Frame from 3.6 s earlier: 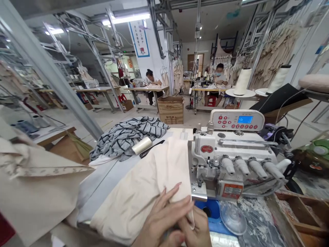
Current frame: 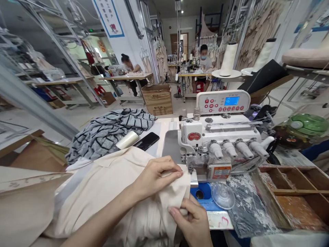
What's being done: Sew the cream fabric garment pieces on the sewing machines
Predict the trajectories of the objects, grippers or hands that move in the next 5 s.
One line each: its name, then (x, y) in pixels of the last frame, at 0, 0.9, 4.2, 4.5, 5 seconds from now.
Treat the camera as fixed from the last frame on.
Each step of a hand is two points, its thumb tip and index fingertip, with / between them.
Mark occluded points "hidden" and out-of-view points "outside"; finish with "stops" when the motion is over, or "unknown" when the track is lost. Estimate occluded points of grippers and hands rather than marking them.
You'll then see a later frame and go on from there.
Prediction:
small white label: hidden hidden (152, 238) (168, 219) (170, 233)
left hand: (180, 171)/(181, 175) (184, 184)/(191, 173) (160, 238)/(175, 210) (158, 209)/(165, 204) (171, 246)/(174, 233)

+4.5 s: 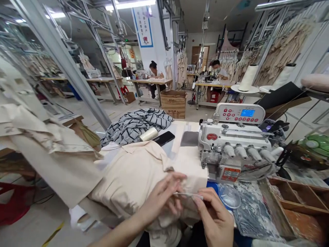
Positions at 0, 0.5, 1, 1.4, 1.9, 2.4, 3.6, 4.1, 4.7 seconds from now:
cream fabric garment: (141, 178) (141, 178) (141, 178) (141, 178) (141, 178) (141, 178) (145, 174) (150, 182) (143, 178)
small white label: (187, 195) (188, 205) (190, 206) (189, 208) (194, 193) (196, 194) (203, 169) hidden hidden
left hand: (180, 186)/(183, 186) (189, 213)/(191, 205) (189, 210)/(190, 213) (191, 206)/(186, 208) (194, 192)/(194, 190) (195, 189)/(192, 194) (198, 168)/(202, 164) (196, 149)/(197, 152) (169, 194)/(167, 183)
right hand: (195, 199)/(192, 204) (191, 212)/(188, 205) (197, 206)/(198, 202) (194, 207)/(191, 214) (199, 197)/(193, 194) (200, 195)/(195, 200) (216, 186)/(205, 174) (216, 183)/(214, 172) (200, 202)/(200, 199)

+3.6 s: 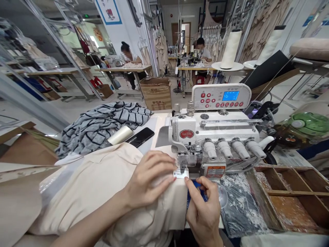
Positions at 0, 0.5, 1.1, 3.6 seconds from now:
cream fabric garment: (111, 189) (123, 194) (117, 188) (137, 187)
left hand: (174, 175)/(178, 168) (173, 147)/(176, 150) (144, 208)/(141, 194) (118, 170)/(126, 157)
right hand: (199, 191)/(184, 179) (199, 186)/(195, 176) (181, 214)/(180, 212) (174, 201)/(188, 221)

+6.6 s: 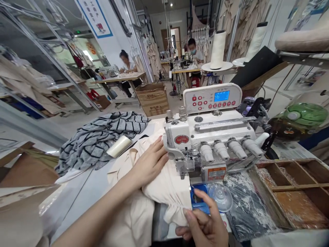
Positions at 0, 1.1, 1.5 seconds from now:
cream fabric garment: (152, 182) (136, 174) (136, 167)
left hand: (168, 153)/(172, 154) (163, 185)/(181, 187) (163, 175)/(177, 179)

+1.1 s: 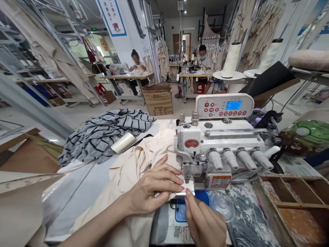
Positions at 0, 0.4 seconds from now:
cream fabric garment: (144, 175) (144, 167)
left hand: (169, 190)/(188, 194) (170, 179)/(184, 184)
right hand: (189, 206)/(186, 188) (190, 200)/(190, 182)

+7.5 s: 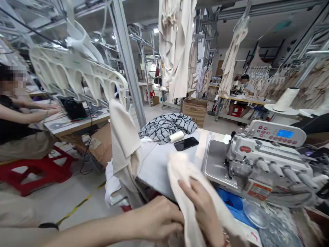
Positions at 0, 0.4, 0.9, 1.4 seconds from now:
cream fabric garment: (193, 206) (175, 197) (178, 196) (184, 203)
left hand: (183, 234)/(186, 239) (174, 169)/(176, 165) (181, 156)/(183, 161) (188, 161)/(185, 165)
right hand: (184, 197)/(180, 186) (183, 198)/(169, 195) (174, 191)/(172, 185) (195, 183)/(189, 185)

